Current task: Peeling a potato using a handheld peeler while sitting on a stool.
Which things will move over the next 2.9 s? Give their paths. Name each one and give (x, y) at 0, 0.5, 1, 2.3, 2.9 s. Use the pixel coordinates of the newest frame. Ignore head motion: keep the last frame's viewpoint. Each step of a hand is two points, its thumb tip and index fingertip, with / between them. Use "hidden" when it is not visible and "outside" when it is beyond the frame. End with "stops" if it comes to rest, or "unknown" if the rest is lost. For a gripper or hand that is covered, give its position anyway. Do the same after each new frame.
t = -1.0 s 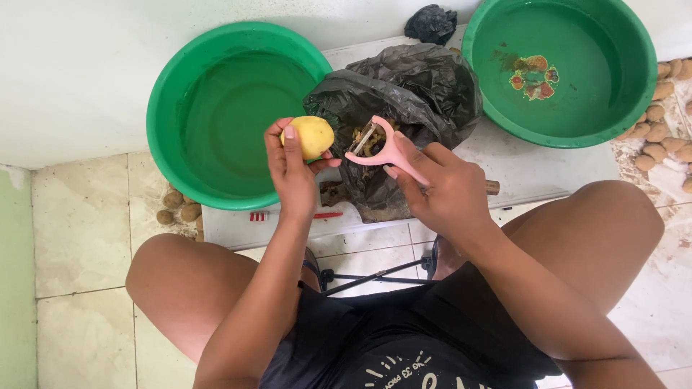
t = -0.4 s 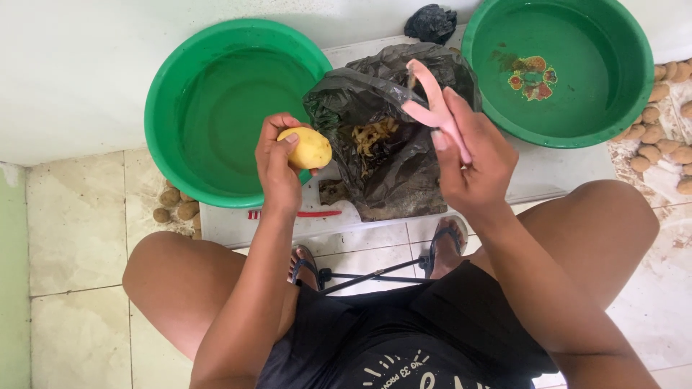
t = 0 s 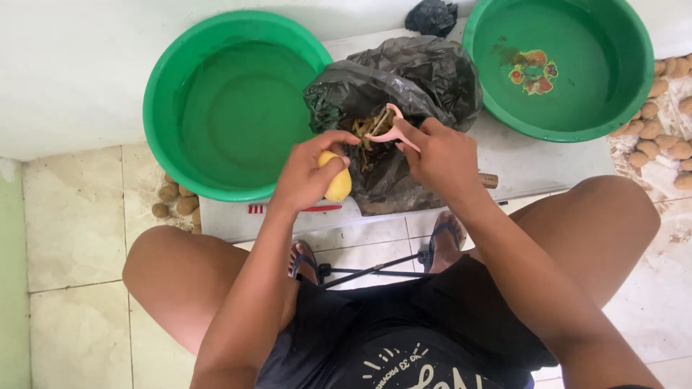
peeled yellow potato: (335, 177) (351, 183) (352, 183) (347, 172) (311, 133)
pink Y-shaped peeler: (395, 130) (387, 140) (386, 140) (392, 133) (377, 207)
left hand: (345, 162)/(355, 144) (360, 173)/(364, 132) (362, 172)/(362, 137) (354, 154)/(352, 130) (304, 140)/(304, 108)
right hand: (404, 144)/(398, 124) (398, 154)/(385, 134) (398, 155)/(384, 136) (399, 148)/(391, 124) (388, 209)/(375, 202)

